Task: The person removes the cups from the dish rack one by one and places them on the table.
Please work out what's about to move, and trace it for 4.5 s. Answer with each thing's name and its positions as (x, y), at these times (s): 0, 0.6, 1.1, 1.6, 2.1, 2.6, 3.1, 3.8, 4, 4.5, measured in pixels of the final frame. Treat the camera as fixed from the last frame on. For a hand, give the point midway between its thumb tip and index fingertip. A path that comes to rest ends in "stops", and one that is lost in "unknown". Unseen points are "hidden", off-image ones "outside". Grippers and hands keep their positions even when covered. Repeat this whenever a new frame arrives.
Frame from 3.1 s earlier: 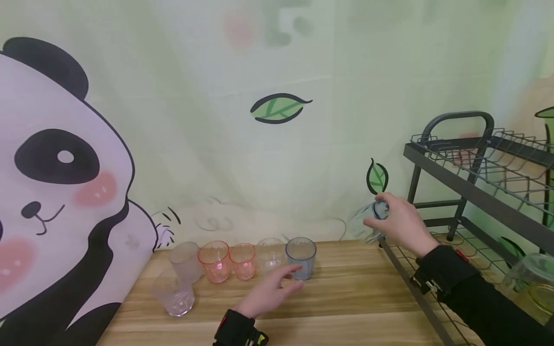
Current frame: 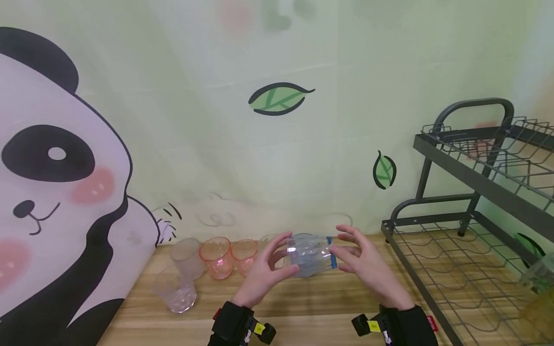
blue-rimmed transparent cup: (311, 254) (277, 270) (233, 282) (213, 287) (207, 288) (201, 290) stops
left hand: (290, 243) (269, 257) (243, 268) (231, 270) (225, 268) (231, 261) (239, 244) (268, 237) (279, 243) (312, 271)
right hand: (325, 230) (335, 225) (334, 226) (334, 226) (335, 226) (337, 224) (343, 224) (368, 216) (381, 210) (411, 204)

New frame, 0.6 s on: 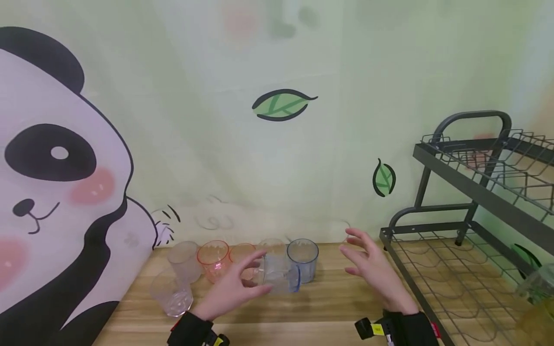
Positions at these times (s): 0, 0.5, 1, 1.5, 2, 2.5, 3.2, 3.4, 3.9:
blue-rimmed transparent cup: (279, 276) (235, 286) (213, 291) (207, 292) (202, 294) stops
left hand: (268, 261) (242, 272) (229, 274) (224, 271) (230, 265) (238, 248) (267, 242) (278, 248) (311, 277)
right hand: (334, 231) (333, 232) (334, 232) (335, 232) (336, 230) (343, 230) (367, 222) (381, 217) (410, 211)

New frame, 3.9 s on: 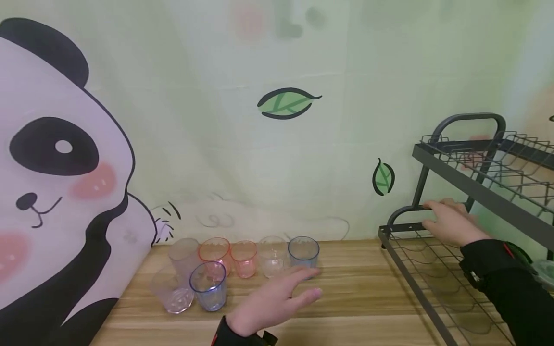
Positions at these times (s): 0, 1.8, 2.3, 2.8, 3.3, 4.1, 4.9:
clear glass cup: (544, 272) hidden hidden (443, 239) (371, 234) (337, 256) (328, 257)

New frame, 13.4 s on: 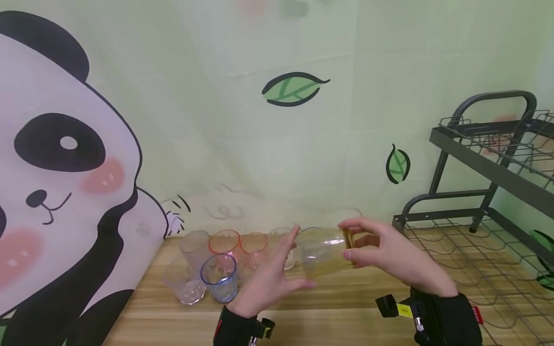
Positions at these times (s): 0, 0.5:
right hand: (332, 233) (341, 239)

